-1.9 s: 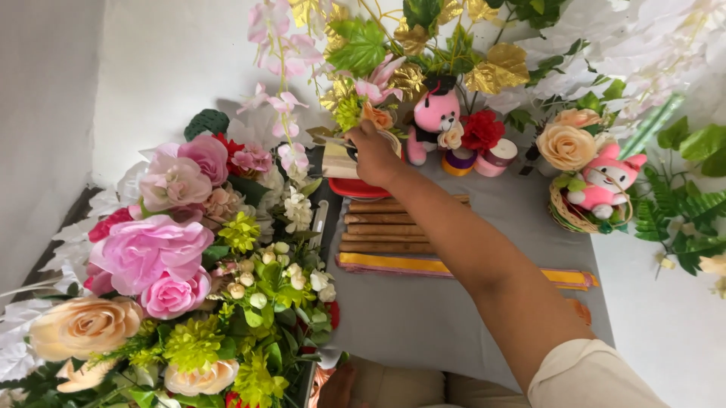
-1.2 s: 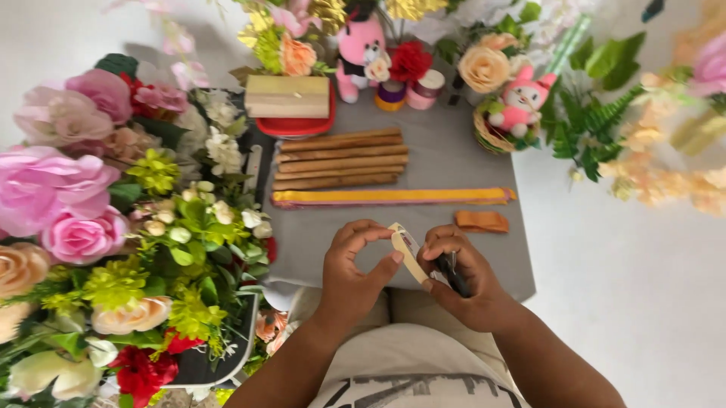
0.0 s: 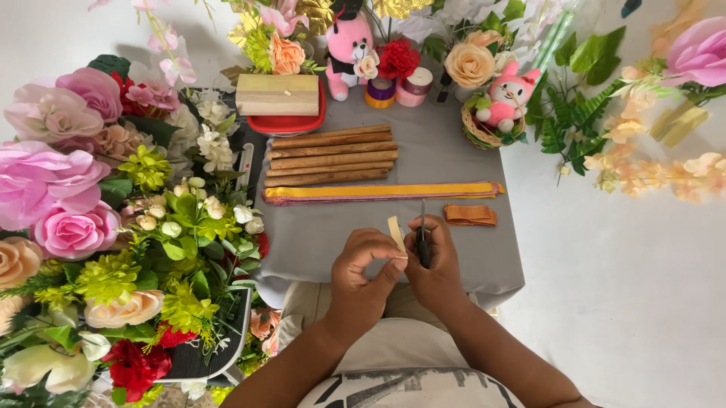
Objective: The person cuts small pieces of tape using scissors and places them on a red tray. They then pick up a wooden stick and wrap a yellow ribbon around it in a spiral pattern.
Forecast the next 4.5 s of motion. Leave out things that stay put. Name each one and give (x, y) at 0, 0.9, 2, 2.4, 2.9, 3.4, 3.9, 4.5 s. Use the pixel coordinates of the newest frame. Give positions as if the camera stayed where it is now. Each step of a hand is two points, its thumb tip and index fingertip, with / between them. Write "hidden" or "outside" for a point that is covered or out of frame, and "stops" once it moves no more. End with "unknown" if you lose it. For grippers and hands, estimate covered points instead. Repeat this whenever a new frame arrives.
roll of cream tape: (397, 238) (388, 246) (387, 246) (385, 244) (387, 245) (385, 245) (389, 245) (399, 257)
black-handled scissors: (423, 236) (415, 224) (381, 224) (369, 221) (390, 189) (365, 208) (387, 215) (413, 235)
left hand: (403, 250)/(403, 252) (358, 218)/(357, 213) (333, 224)/(344, 215) (336, 222)/(343, 200) (351, 220)/(350, 195) (364, 221)/(352, 188) (364, 215)/(354, 194) (353, 206)/(344, 196)
right hand: (403, 249)/(412, 226) (404, 227)/(401, 212) (395, 234)/(379, 215) (381, 232)/(368, 214) (393, 209)/(382, 182) (372, 219)/(366, 198) (391, 230)/(384, 207) (416, 252)/(413, 235)

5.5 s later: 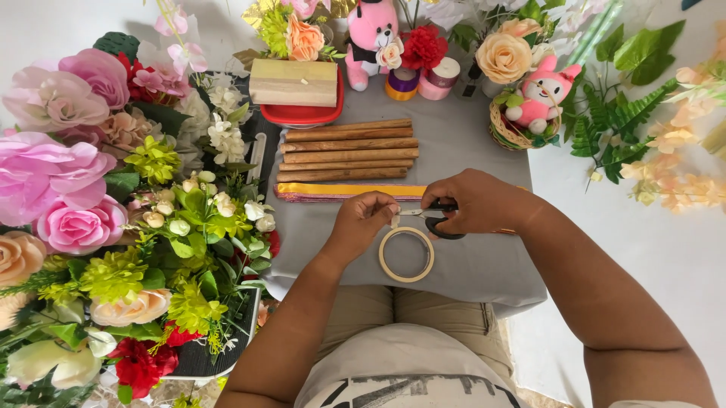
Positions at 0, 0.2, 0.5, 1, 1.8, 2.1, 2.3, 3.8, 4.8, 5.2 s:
black-handled scissors: (429, 213) (429, 213) (428, 198) (420, 207) (419, 206) (419, 207) (418, 206) (408, 206) (416, 199) (439, 185)
small piece of tape: hidden hidden (389, 199) (382, 194) (382, 186) (383, 183) (376, 181) (367, 176) hidden hidden
left hand: (393, 209)/(400, 207) (394, 208)/(400, 206) (391, 208)/(392, 198) (382, 208)/(383, 193) (390, 217)/(382, 186) (392, 216)/(384, 182) (388, 208)/(377, 179) (374, 209)/(365, 172) (369, 238)/(344, 198) (389, 240)/(416, 215)
right hand: (433, 231)/(427, 211) (434, 228)/(428, 214) (433, 227)/(429, 200) (429, 229)/(422, 208) (427, 225)/(419, 208) (427, 224)/(420, 209) (424, 224)/(418, 206) (414, 225)/(406, 204) (423, 216)/(416, 197) (444, 203)/(434, 184)

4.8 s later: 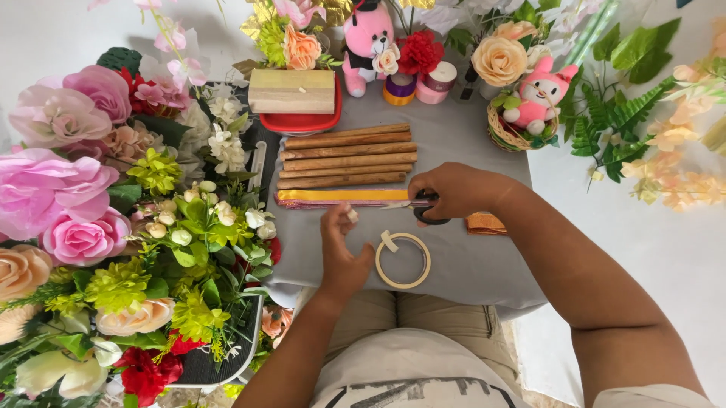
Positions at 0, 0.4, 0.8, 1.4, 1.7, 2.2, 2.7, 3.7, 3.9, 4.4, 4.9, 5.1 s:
black-handled scissors: (414, 204) (438, 189) (440, 185) (387, 205) (391, 204) (395, 201) (381, 207) (393, 204) (413, 213) (397, 213) stops
small piece of tape: hidden hidden hidden (356, 179) (356, 188) (340, 175) (334, 170) (322, 166) (327, 165) (335, 163) stops
small piece of tape: (353, 215) hidden hidden hidden (362, 199) (354, 191) (349, 188) (340, 188) (343, 187) (350, 185) stops
small piece of tape: hidden hidden hidden (370, 206) (369, 207) (365, 204) (359, 203) (351, 201) (354, 201) stops
left hand: (370, 243)/(343, 205) (389, 246)/(415, 220) (383, 233)/(400, 206) (381, 229)/(348, 179) (384, 230)/(348, 186) (376, 223)/(332, 174) (366, 219)/(326, 170) (356, 218)/(316, 169) (357, 220)/(320, 168) (362, 220)/(328, 164) stops
right hand: (422, 221)/(414, 202) (442, 207)/(433, 189) (445, 203)/(438, 184) (386, 222)/(385, 198) (383, 218)/(389, 198) (386, 220)/(390, 196) (375, 226)/(377, 200) (396, 221)/(389, 198) (417, 229)/(408, 210) (400, 232)/(390, 210) stops

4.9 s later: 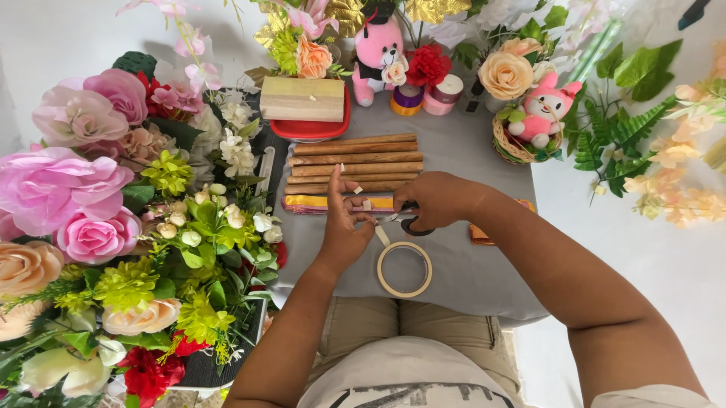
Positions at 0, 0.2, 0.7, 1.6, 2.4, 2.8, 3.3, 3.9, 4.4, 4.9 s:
black-handled scissors: (403, 216) (403, 217) (401, 219) (405, 221) (410, 229) (390, 213) (378, 203) (315, 191) stops
small piece of tape: (341, 168) (341, 167) (336, 168) (342, 180) (317, 156) (324, 134) (313, 141) (310, 144) (304, 144) hidden
small piece of tape: (357, 189) (357, 190) (352, 188) (358, 190) (336, 167) (335, 145) hidden hidden hidden hidden
small piece of tape: (366, 205) (366, 205) (362, 203) (356, 204) (338, 180) (336, 155) (323, 159) (319, 166) (313, 166) (303, 166)
small piece of tape: hidden hidden hidden (360, 217) (343, 195) (341, 167) (328, 169) (323, 176) (316, 175) (308, 175)
left hand: (369, 222)/(335, 168) (369, 222)/(334, 168) (366, 218)/(328, 170) (355, 223)/(339, 180) (296, 185)/(317, 158) (301, 152)/(323, 135) (296, 157)/(311, 143) (292, 160)/(308, 146) (291, 157)/(304, 145) (269, 166)/(275, 149)
right hand: (407, 235)/(399, 214) (406, 236)/(396, 214) (408, 233)/(399, 216) (413, 233)/(401, 217) (434, 248)/(431, 231) (424, 257)/(413, 222) (420, 242)/(409, 221) (396, 216)/(388, 206) (303, 143)/(297, 136) (299, 132)/(296, 129)

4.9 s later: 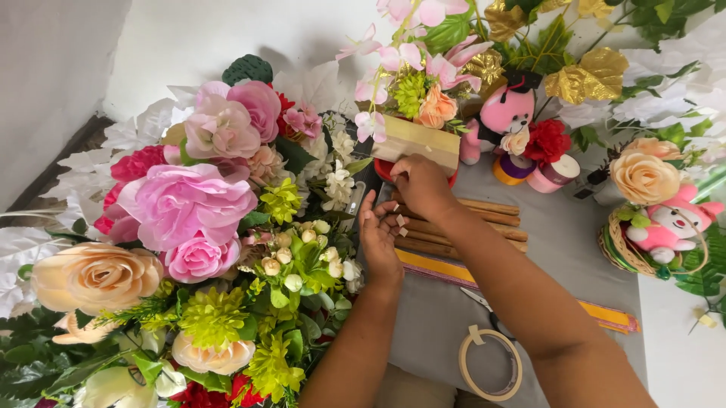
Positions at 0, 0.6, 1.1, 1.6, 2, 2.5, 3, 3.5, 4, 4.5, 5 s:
small piece of tape: hidden hidden (399, 205) (403, 182) stops
small piece of tape: (400, 220) (400, 221) (402, 222) (398, 215) (399, 214) (403, 213) (413, 186) (414, 188) (410, 184) stops
small piece of tape: (403, 231) (402, 232) (404, 233) (402, 230) (402, 228) (405, 228) (405, 223) (405, 221) (418, 200) (421, 184) (420, 187)
left hand: (367, 213)/(372, 193) (363, 215)/(371, 193) (366, 214)/(371, 195) (365, 214)/(365, 195) (364, 215)/(364, 195) (375, 215)/(368, 192) (376, 215)/(366, 192) (373, 217)/(365, 194) (379, 220)/(366, 192) (386, 222)/(373, 195) (412, 225)/(406, 205)
right hand: (396, 179)/(393, 175) (396, 177)/(392, 172) (405, 200)/(394, 194) (406, 181)/(405, 178) (405, 182)/(404, 170) (407, 212)/(402, 207) (413, 185)/(413, 180) (416, 191)/(413, 182) (421, 203)/(418, 200) (424, 184)/(425, 184) (424, 184)/(428, 174)

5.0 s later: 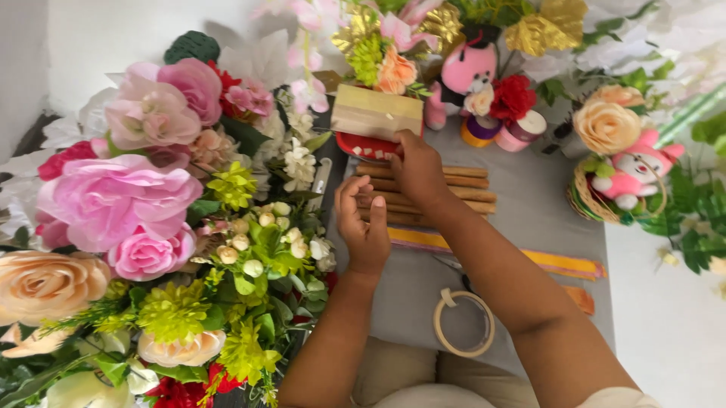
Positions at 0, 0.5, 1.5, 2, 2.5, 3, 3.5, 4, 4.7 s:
roll of cream tape: (464, 323) (469, 334) (465, 335) (467, 340) (462, 339) (464, 339) (463, 335) (464, 338) (466, 341)
black-handled scissors: (463, 278) (479, 288) (529, 344) (504, 329) (505, 320) (509, 323) (552, 322) (522, 328) (493, 324)
left hand: (378, 201)/(370, 181) (437, 314)/(459, 304) (425, 293)/(433, 289) (432, 288)/(441, 287) (433, 280)/(439, 277) (435, 281)/(442, 276) (449, 319)/(453, 279) (419, 293)/(419, 259) (429, 292)/(429, 257)
right hand: (392, 157)/(395, 146) (482, 288)/(467, 277) (505, 327)/(486, 298) (482, 315)/(470, 286) (489, 305)/(474, 282) (489, 306)/(474, 285) (517, 307)/(506, 278) (497, 314)/(483, 287) (474, 308)/(460, 289)

